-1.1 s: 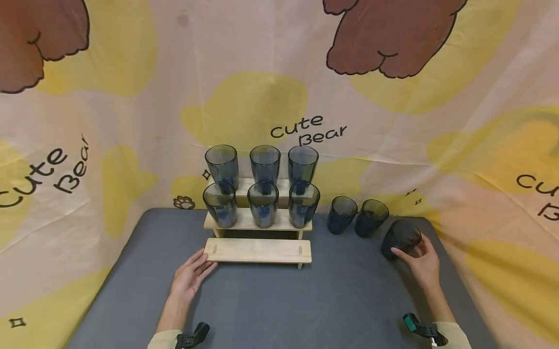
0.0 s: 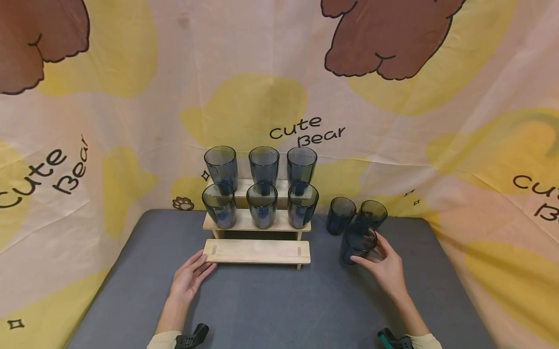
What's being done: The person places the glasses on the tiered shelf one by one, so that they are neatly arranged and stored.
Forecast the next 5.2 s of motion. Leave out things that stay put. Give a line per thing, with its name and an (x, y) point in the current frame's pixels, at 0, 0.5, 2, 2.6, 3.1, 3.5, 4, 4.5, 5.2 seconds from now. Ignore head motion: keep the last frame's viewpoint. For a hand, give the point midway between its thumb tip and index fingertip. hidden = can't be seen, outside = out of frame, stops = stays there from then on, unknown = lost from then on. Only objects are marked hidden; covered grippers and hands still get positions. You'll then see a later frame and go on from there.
dark blue glass: (358, 243) (334, 243) (256, 247) (227, 243) (216, 243) stops
right hand: (359, 242) (334, 243) (255, 248) (226, 243) (215, 241) (216, 241) (234, 240) (277, 238) (337, 214)

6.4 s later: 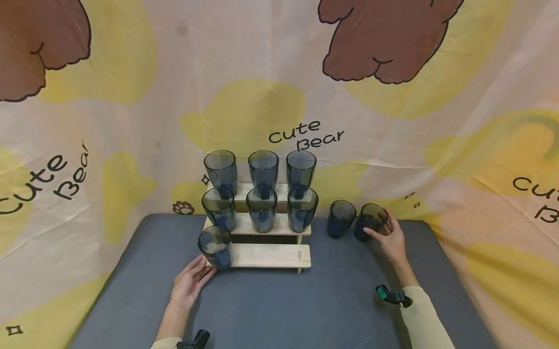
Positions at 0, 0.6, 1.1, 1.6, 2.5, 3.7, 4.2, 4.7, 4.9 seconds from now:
dark blue glass: (370, 222) (370, 230) (368, 239) (357, 242) (323, 245) (262, 247) stops
right hand: (374, 218) (374, 227) (370, 236) (358, 241) (324, 244) (262, 245) (261, 242) (264, 241) (270, 242)

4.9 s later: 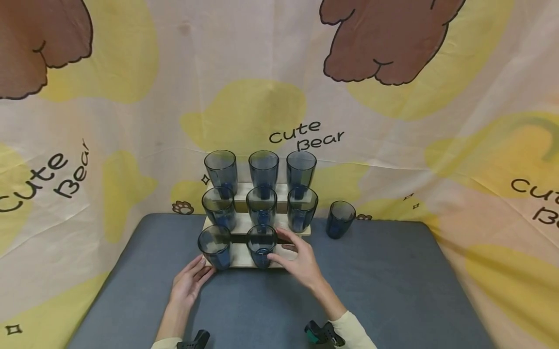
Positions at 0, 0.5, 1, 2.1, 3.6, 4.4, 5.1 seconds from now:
dark blue glass: (341, 219) (341, 219) (341, 219) (341, 220) (329, 233) (302, 245) (300, 245)
right hand: (270, 242) (323, 218) (347, 215) (341, 220) (328, 234) (303, 245) (301, 245)

